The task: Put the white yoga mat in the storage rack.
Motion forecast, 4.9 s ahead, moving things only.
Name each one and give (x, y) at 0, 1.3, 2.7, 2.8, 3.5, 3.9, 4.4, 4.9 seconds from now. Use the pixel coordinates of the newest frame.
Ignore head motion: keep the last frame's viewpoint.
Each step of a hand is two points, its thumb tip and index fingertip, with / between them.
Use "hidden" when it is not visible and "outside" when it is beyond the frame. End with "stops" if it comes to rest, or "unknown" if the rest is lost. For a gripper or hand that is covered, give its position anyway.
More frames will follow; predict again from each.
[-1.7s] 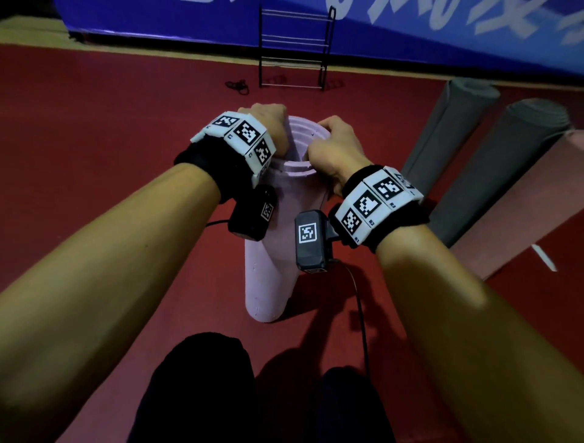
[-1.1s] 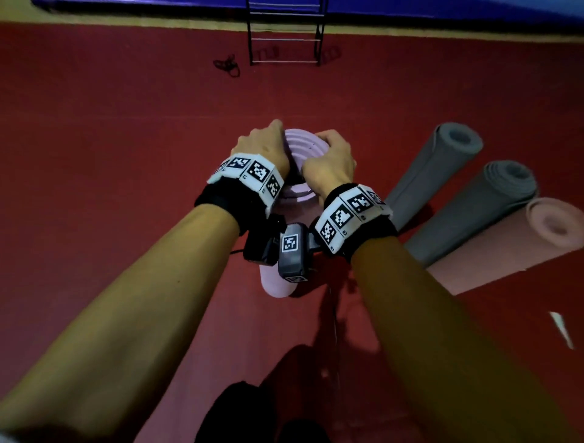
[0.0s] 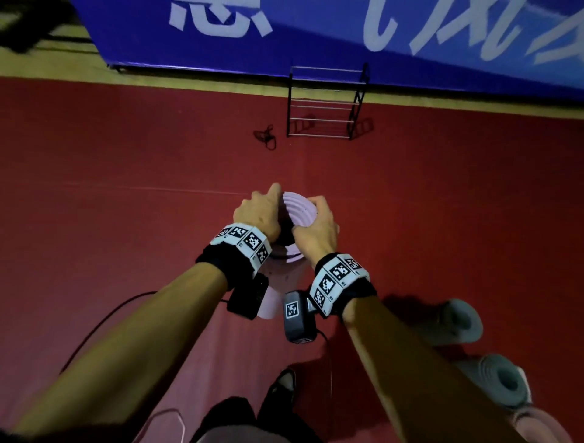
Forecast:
pale lilac-white rolled yoga mat: (284, 254) (288, 84) (259, 87) (257, 93) (255, 104) (255, 103) (257, 102) (259, 100)
left hand: (279, 220)/(274, 197) (285, 69)/(280, 57) (252, 73)/(249, 66) (250, 76)/(247, 71) (249, 81)/(244, 78) (253, 81)/(250, 75) (260, 79)/(255, 77) (267, 81)/(262, 78)
right hand: (298, 230)/(302, 208) (295, 69)/(293, 57) (260, 71)/(259, 68) (259, 75)/(257, 71) (252, 80)/(257, 72) (253, 79)/(254, 76) (254, 77)/(254, 80) (263, 79)/(260, 80)

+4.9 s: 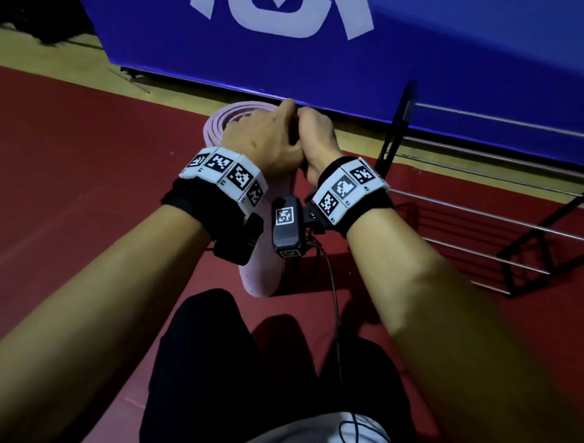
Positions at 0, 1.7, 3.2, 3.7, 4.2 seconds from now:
pale lilac-white rolled yoga mat: (260, 201) (240, 242) hidden (232, 196) (269, 240)
black elastic strap: (303, 239) (303, 239) hidden (298, 192) (314, 142)
left hand: (305, 138)/(288, 123) (312, 228)/(311, 227) unknown
right hand: (292, 124)/(279, 128) (312, 235)/(301, 244) unknown

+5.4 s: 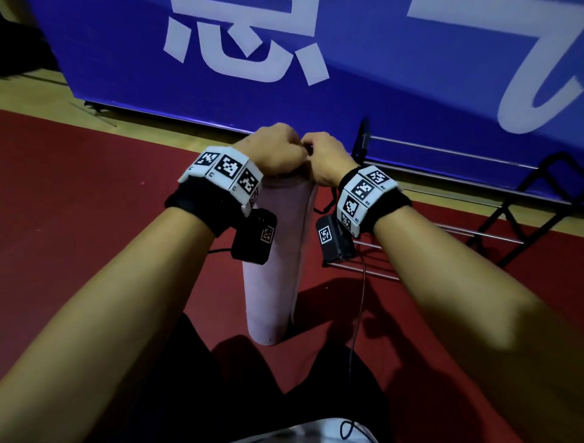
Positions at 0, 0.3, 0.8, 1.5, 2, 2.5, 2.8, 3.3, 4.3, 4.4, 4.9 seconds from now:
pale lilac-white rolled yoga mat: (276, 251) (278, 251) (278, 251) (280, 247) (274, 246) (272, 248) (274, 246) (270, 246) (270, 235) stops
black elastic strap: (308, 150) (302, 147) (300, 147) (296, 154) (277, 154) (272, 157) (274, 154) (267, 155) (265, 165) (267, 165) (258, 165)
left hand: (297, 154)/(296, 158) (296, 153)/(300, 140) (296, 149)/(298, 144) (273, 148)/(255, 160) (248, 145)/(238, 158) (235, 140)/(227, 172) (240, 161)/(242, 172) (237, 129)/(231, 169) (213, 154)/(226, 177) (218, 155)/(226, 179) (230, 171)/(222, 182)
right hand: (297, 157)/(294, 151) (301, 160)/(295, 154) (298, 159)/(297, 158) (303, 162)/(308, 159) (288, 162)/(293, 158) (286, 161)/(293, 159) (290, 158)/(299, 158) (276, 156)/(282, 156) (295, 160)/(288, 186) (294, 163)/(288, 190) (285, 160)/(273, 177)

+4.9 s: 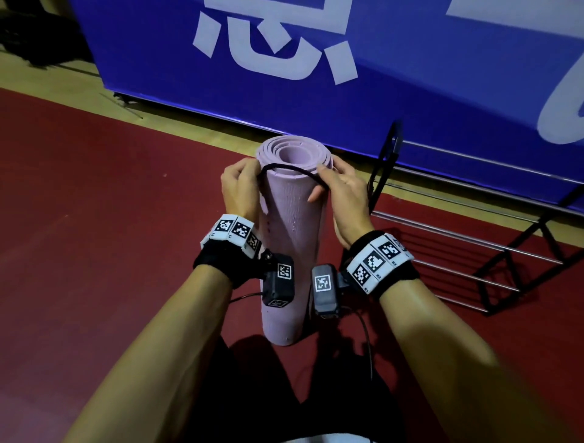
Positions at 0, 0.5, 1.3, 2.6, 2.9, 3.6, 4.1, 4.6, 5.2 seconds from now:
pale lilac-white rolled yoga mat: (291, 239) (289, 240) (298, 247) (298, 247) (298, 247) (298, 247) (298, 247) (305, 239) (366, 185)
black elastic strap: (290, 167) (286, 196) (295, 214) (299, 257) (297, 274) (293, 294) (292, 297) (302, 292) (355, 229)
left hand: (260, 171)/(252, 183) (264, 183)/(256, 187) (250, 172)/(257, 178) (260, 217)/(256, 225) (258, 232)/(254, 240) (260, 252)/(255, 257) (258, 256)/(259, 261) (275, 238)/(288, 242) (307, 144)/(314, 149)
right hand: (318, 163)/(303, 180) (311, 198)/(308, 209) (342, 191)/(337, 194) (329, 225)/(331, 235) unknown

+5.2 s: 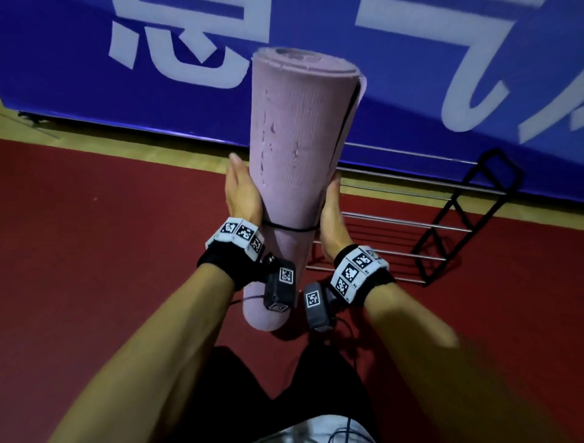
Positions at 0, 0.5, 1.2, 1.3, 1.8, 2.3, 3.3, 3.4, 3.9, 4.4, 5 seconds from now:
pale lilac-white rolled yoga mat: (292, 187) (346, 110) outside outside outside outside (368, 93) (361, 104) (355, 131) (347, 160) (340, 171)
black elastic strap: (291, 228) (343, 127) outside outside outside outside (358, 125) (352, 137) (350, 162) (348, 188) (340, 196)
left hand: (232, 155)/(243, 159) (327, 27)/(328, 57) outside outside outside outside (356, 46)/(362, 61) (349, 58)/(355, 76) (341, 74)/(349, 95) (352, 85)/(351, 104) (342, 125)/(336, 110)
right hand: (331, 169)/(321, 173) (385, 45)/(387, 60) outside outside outside outside (386, 70)/(395, 75) (378, 86)/(389, 88) (386, 84)/(378, 96) (372, 102)/(370, 106) (363, 122)/(364, 118)

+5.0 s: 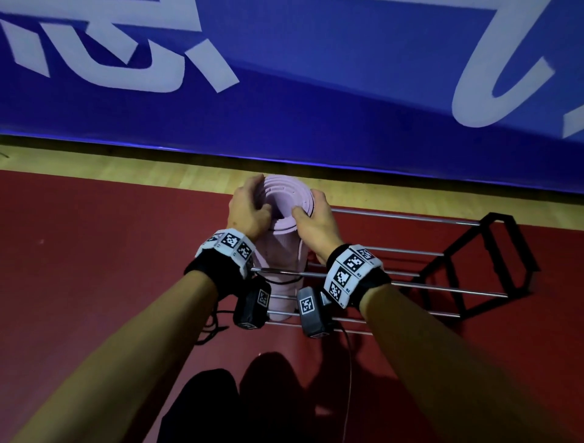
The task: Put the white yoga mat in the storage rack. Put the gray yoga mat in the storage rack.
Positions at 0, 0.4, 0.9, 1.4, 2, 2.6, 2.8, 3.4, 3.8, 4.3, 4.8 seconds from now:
left hand: (267, 206)/(261, 178) (262, 209)/(259, 179) (202, 213)/(207, 209) (172, 314)/(180, 320) (174, 377)/(200, 376) unknown
right hand: (294, 207)/(303, 190) (289, 207)/(299, 192) (213, 207)/(223, 191) (190, 326)/(188, 319) (183, 393)/(177, 375) unknown

